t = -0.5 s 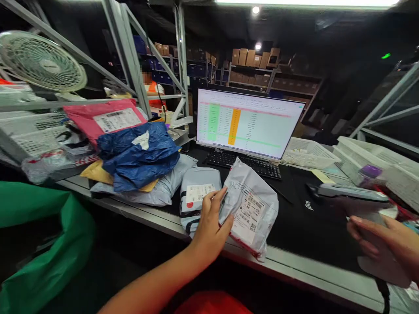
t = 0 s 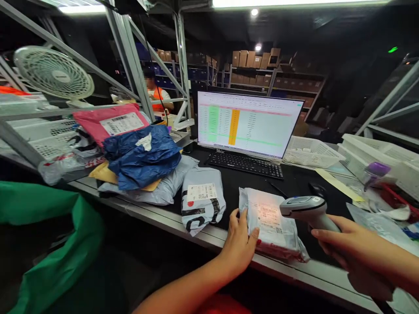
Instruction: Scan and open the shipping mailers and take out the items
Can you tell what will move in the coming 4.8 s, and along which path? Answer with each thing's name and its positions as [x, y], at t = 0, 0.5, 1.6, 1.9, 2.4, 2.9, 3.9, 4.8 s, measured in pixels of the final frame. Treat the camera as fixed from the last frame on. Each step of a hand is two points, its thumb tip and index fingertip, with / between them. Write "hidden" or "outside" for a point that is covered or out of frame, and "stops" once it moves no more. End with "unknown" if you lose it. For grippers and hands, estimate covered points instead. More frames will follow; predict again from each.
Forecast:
gray barcode scanner: [313, 215] [247, 176] [220, 177] [238, 192] [268, 208] [258, 197] [235, 174] [230, 184]
left hand: [253, 230]/[246, 210] [204, 221]/[208, 207] [186, 229]/[192, 219] [195, 181]/[199, 180] [255, 180]/[261, 171] [248, 176]/[253, 167] [196, 188]/[193, 178] [212, 165]/[211, 160]
right hand: [307, 233]/[319, 242] [244, 191]/[248, 193] [219, 189]/[225, 190] [237, 201]/[239, 203] [270, 220]/[264, 216] unknown

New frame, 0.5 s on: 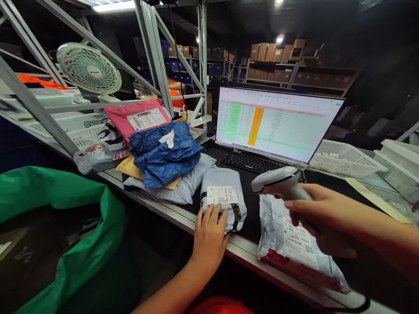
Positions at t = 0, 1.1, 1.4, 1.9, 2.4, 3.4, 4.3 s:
gray mailer with black lettering: [223, 197] [222, 202] [218, 207] [222, 208] [222, 208] [221, 202] [219, 200]
gray barcode scanner: [285, 188] [248, 183] [267, 201] [300, 221] [289, 209] [265, 181] [257, 190]
left hand: [225, 226]/[230, 212] [208, 233]/[216, 224] [219, 184]/[223, 183] [277, 185]/[284, 175] [270, 180]/[276, 171] [216, 189]/[213, 178] [230, 165]/[229, 160]
right hand: [282, 205]/[282, 205] [247, 196]/[252, 197] [267, 212]/[267, 213] [306, 238]/[294, 230] unknown

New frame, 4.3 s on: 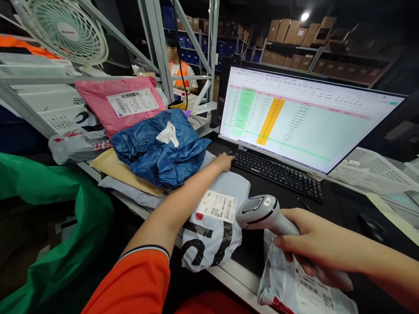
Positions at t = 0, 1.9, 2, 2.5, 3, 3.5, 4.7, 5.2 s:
gray mailer with red print: [304, 286] [304, 286] [304, 286] [304, 286] [304, 286] [310, 257] [297, 262] [293, 261]
gray barcode scanner: [267, 218] hidden hidden hidden hidden outside stops
thin black utility knife: [305, 205] [305, 205] [305, 205] [305, 205] [305, 205] [328, 206] [353, 254] hidden
black computer mouse: [373, 228] [373, 228] [373, 228] [367, 225] [372, 226] [391, 240] stops
left hand: [233, 166]/[232, 159] [270, 310]/[297, 270] [273, 305]/[300, 273] [305, 305]/[307, 297] [282, 312]/[287, 280] [261, 245]/[257, 225] [300, 270]/[297, 261] [292, 255]/[294, 260]
right hand: [276, 243]/[266, 236] outside [404, 251]/[414, 247] [364, 222]/[365, 217] [365, 224]/[363, 216] [337, 215]/[335, 208] [372, 263]/[361, 253] [290, 224]/[278, 213]

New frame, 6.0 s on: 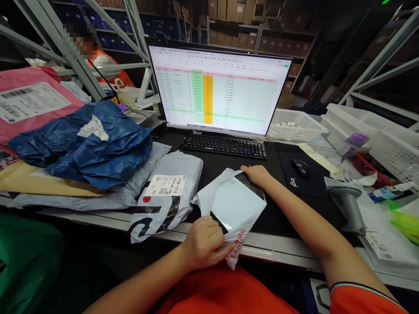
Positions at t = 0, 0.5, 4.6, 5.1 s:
gray mailer with red print: [229, 212] [229, 222] [130, 271] [130, 271]
gray mailer with black lettering: [166, 194] [166, 194] [201, 196] [197, 200]
pale blue box: [236, 203] [233, 203] [252, 198] [252, 198]
left hand: [234, 240]/[219, 249] [227, 227]/[210, 218] [162, 214]/[167, 196] [165, 213]/[172, 216]
right hand: [245, 175]/[244, 172] [217, 177]/[212, 177] unknown

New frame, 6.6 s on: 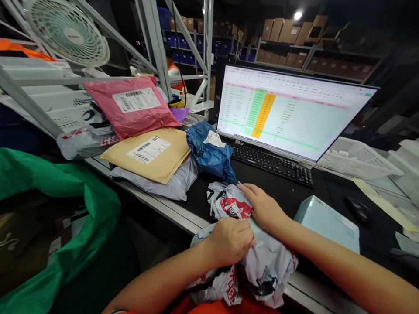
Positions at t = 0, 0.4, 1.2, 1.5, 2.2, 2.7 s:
gray mailer with black lettering: [254, 240] [255, 222] [256, 228] [257, 231] [268, 243] [284, 205]
pale box with black lettering: hidden [253, 208] [242, 195] [244, 200] [270, 230] [295, 282]
left hand: [257, 244]/[246, 243] [230, 246]/[216, 257] [224, 197]/[224, 195] [225, 198]/[221, 195] [236, 196]/[238, 193] [252, 203]/[279, 194]
right hand: [251, 204]/[238, 187] [275, 185]/[267, 185] [245, 196]/[249, 183] [245, 208]/[242, 187] [279, 240]/[251, 211] [284, 285]/[265, 278]

